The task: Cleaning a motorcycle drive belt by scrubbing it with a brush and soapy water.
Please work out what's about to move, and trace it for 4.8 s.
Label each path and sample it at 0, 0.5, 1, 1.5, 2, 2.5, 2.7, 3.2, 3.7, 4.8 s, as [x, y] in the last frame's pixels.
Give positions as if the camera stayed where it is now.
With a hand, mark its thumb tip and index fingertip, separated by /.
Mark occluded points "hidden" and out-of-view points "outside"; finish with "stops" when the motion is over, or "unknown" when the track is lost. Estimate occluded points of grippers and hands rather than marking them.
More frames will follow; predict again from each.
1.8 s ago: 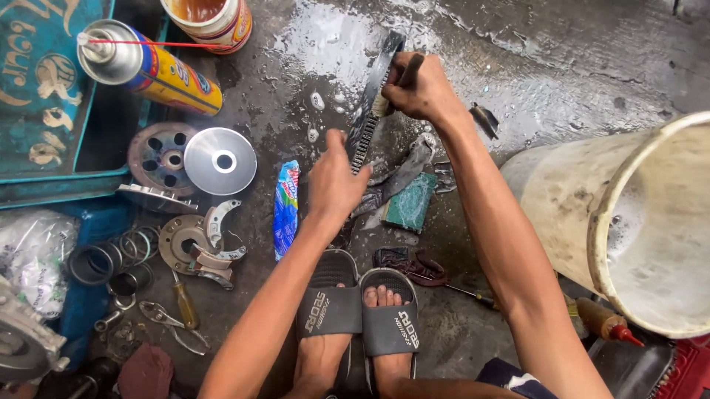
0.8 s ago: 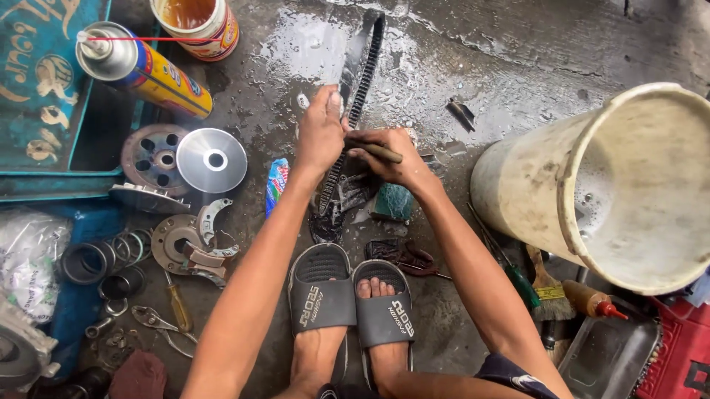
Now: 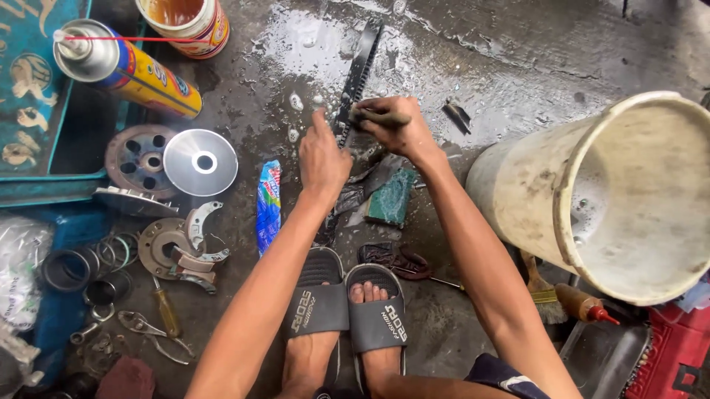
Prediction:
black toothed drive belt: [355, 91] [353, 98] [351, 102] [343, 131] [382, 87] [372, 103] [367, 114] [366, 116] [367, 115] [352, 130]
wooden-handled scrubbing brush: [380, 116] [386, 106] [378, 110] [383, 137] [387, 143] [382, 142] [392, 140] [398, 128] [400, 115] [378, 127]
left hand: [338, 155]/[323, 115] [332, 156]/[321, 121] [344, 159]/[327, 128] [328, 186]/[323, 172] [364, 110]/[351, 95] [357, 133]/[336, 133] [354, 158]/[332, 134] [345, 169]/[332, 141] [347, 169]/[331, 142] [352, 151]/[348, 148]
right hand: [366, 124]/[361, 111] [372, 114]/[371, 101] [372, 112]/[366, 99] [367, 148]/[362, 147] [366, 150]/[360, 140] [364, 147]/[364, 141] [366, 144]/[364, 134] [375, 134]/[378, 128] [386, 122]/[391, 115] [356, 152]/[361, 146]

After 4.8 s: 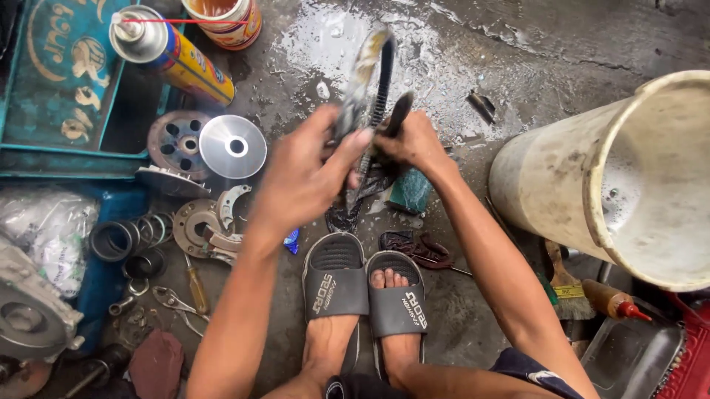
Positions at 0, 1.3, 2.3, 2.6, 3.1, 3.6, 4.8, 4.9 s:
black toothed drive belt: [368, 105] [393, 113] [394, 112] [348, 84] [361, 70] [389, 92] [420, 95] [431, 90]
wooden-handled scrubbing brush: [395, 120] [435, 115] [446, 112] [412, 98] [500, 118] [457, 153] [430, 164] [463, 165]
left hand: [368, 124]/[365, 124] [389, 147]/[380, 142] [389, 147]/[382, 142] [321, 94]/[340, 99] [350, 129]/[361, 117] [379, 126]/[389, 115] [398, 134]/[413, 121] [422, 122]/[434, 118]
right hand: [373, 144]/[378, 139] [413, 109]/[412, 109] [427, 111]/[431, 98] [385, 103]/[383, 91] [410, 125]/[416, 117] [414, 125]/[401, 130] [412, 132]/[404, 134] [436, 125]/[430, 129]

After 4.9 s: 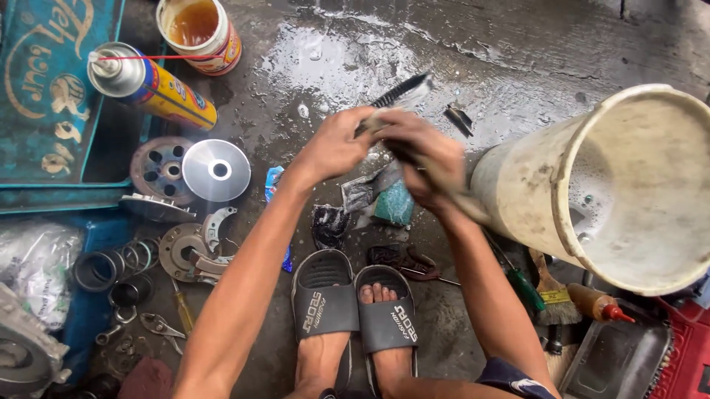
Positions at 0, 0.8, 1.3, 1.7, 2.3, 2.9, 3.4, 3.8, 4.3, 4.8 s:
black toothed drive belt: [390, 100] [408, 117] [387, 122] [400, 98] [361, 134] [417, 105] [372, 133] [362, 138] [391, 134] [396, 123]
wooden-handled scrubbing brush: [427, 168] [387, 180] [436, 166] [493, 171] [402, 155] [500, 137] [441, 140] [419, 144] [433, 167] [477, 153]
left hand: [386, 131]/[398, 125] [330, 151]/[338, 148] [396, 127]/[399, 130] [415, 107]/[409, 112] [324, 154]/[324, 152] [406, 109]/[410, 112] [343, 140]/[343, 142] [311, 157]/[314, 158] [396, 148]/[396, 134] [362, 130]/[358, 136]
right hand: [397, 132]/[391, 137] [378, 138]/[367, 140] [418, 124]/[408, 123] [434, 110]/[426, 100] [396, 118]/[382, 119] [449, 104]/[451, 98] [420, 109]/[410, 109] [402, 121]/[393, 115] [415, 131]/[404, 126] [442, 115]/[432, 110]

